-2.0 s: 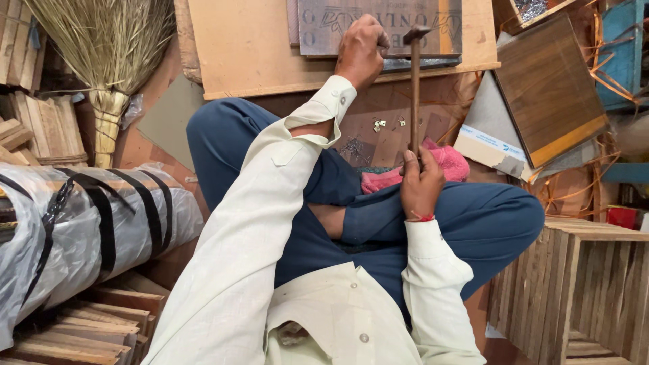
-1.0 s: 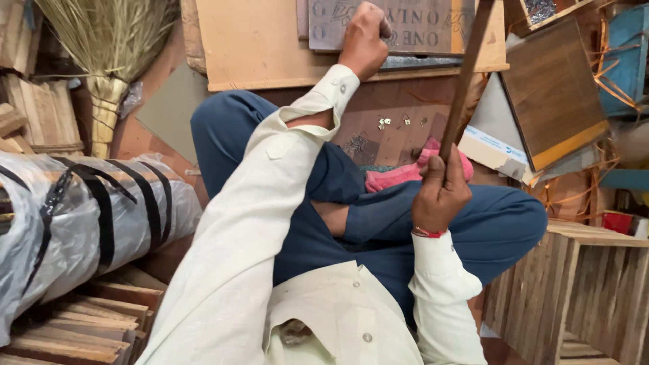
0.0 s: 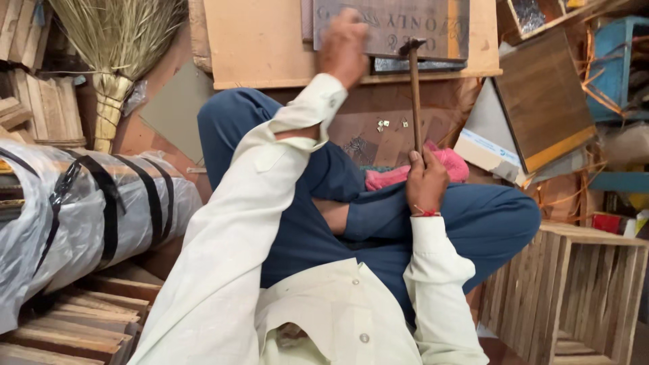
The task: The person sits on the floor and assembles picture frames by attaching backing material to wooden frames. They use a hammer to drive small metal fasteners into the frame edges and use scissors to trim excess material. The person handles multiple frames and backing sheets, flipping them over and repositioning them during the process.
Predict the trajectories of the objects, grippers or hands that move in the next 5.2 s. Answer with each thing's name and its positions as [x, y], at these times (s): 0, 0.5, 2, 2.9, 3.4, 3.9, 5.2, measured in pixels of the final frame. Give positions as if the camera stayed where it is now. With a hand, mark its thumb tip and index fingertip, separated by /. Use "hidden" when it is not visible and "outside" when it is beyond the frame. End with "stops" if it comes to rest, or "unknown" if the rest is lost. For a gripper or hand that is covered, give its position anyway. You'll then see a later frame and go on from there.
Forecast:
wood-grain backing sheet with printed lettering: [391, 15] [427, 31] [429, 34] [438, 33] stops
left hand: [352, 47]/[361, 39] [365, 58]/[361, 45] [372, 91]/[385, 89] [377, 46]/[380, 43] [371, 45]/[380, 41] [377, 55]/[381, 53] [373, 46]/[360, 37]
right hand: [415, 153]/[418, 147] [415, 153]/[417, 150] [408, 150]/[409, 151] [413, 151]/[412, 151] [410, 151]/[410, 151] [411, 151]/[410, 154] [408, 159]/[407, 155]

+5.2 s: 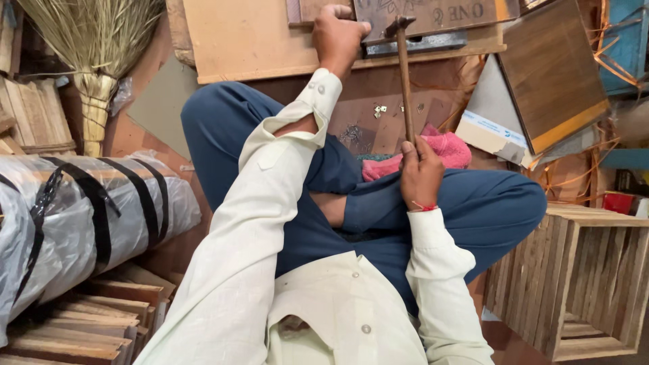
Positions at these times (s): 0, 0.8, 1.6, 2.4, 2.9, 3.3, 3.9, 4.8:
wooden-handled hammer: [406, 89] [432, 92] [363, 162] stops
wood-grain backing sheet with printed lettering: [434, 7] [436, 12] outside [417, 9] [428, 11] outside outside outside
left hand: [366, 25]/[352, 15] [368, 24]/[358, 21] [372, 22]/[366, 23] outside outside outside [288, 2]/outside [297, 3]/outside
right hand: [407, 144]/[406, 141] [415, 146]/[417, 134] [368, 179]/[359, 177] [449, 107]/[450, 88] [516, 59]/[517, 48] [451, 61]/[452, 58] [451, 44]/[457, 38] [457, 31]/[464, 26]

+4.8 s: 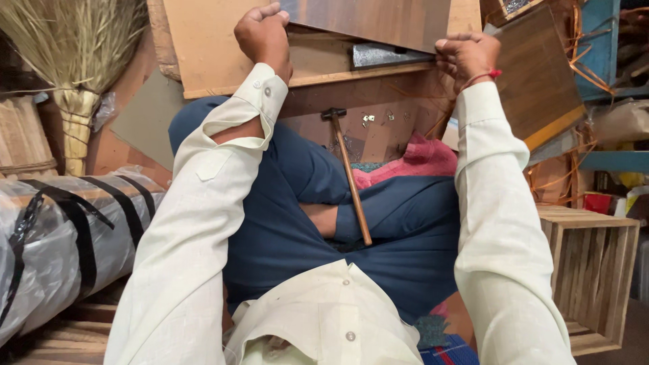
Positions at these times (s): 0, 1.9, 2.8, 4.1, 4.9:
wood-grain backing sheet with printed lettering: [367, 10] [389, 45] outside outside outside
left hand: [282, 15]/[277, 7] [353, 146]/[355, 145] [364, 136]/[367, 134] [409, 41]/[414, 38] [412, 41]/[415, 39]
right hand: [440, 41]/[447, 36] [430, 30]/[437, 31] [429, 31]/[445, 25] [423, 32]/[434, 43] [334, 184]/[339, 171]

